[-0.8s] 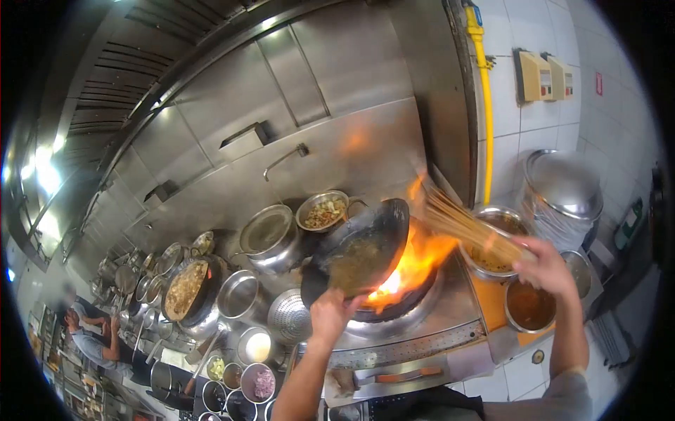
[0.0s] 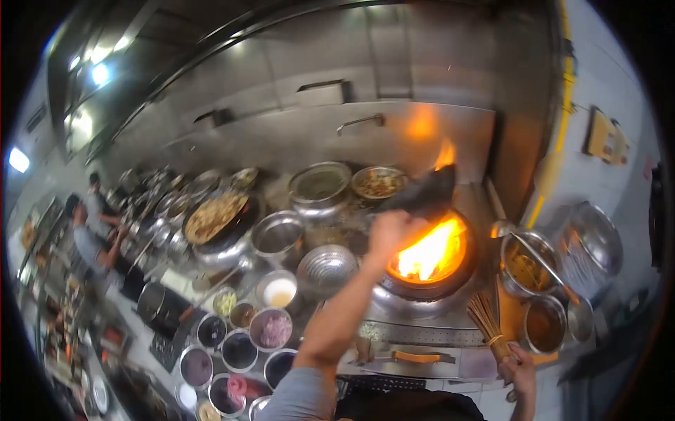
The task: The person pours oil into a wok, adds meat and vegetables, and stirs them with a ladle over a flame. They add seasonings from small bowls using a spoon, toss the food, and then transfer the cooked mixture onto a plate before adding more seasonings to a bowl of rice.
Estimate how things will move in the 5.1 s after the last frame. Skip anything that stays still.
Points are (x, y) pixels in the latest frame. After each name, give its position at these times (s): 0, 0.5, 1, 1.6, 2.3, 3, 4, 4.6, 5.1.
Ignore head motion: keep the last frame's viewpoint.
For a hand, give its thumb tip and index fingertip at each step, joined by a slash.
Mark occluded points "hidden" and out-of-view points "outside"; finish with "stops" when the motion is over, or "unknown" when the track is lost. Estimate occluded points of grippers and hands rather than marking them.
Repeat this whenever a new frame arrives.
black wok: (420, 197) (415, 257) (404, 265) stops
bamboo wok brush: (493, 333) (489, 319) hidden hidden hidden hidden hidden hidden hidden
metal seasoning spoon: hidden outside outside outside (177, 391) (190, 388) outside outside (198, 413)
left hand: (423, 222)/(409, 223) (453, 298)/(443, 291) outside unknown
right hand: (503, 357)/(509, 343) (482, 334)/(482, 320) (352, 411)/(343, 401) outside (178, 382)/(180, 380) (191, 377)/(193, 377) (180, 409)/(183, 409) outside (192, 399)/(193, 399)

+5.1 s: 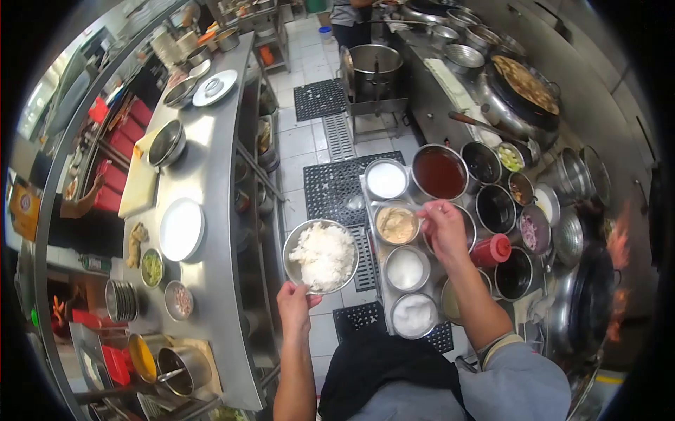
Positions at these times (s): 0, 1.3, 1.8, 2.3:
metal bowl of white rice: (321, 256) (343, 280) (336, 300) (366, 307)
metal seasoning spoon: (407, 218) (427, 250) (422, 272) (421, 269)
left hand: (305, 281)/(303, 285) (320, 304)/(317, 307) (313, 321)/(311, 323) (334, 325)/(330, 328)
right hand: (427, 201)/(425, 203) (456, 249)/(455, 250) (448, 274)/(446, 275) (443, 275)/(446, 270)

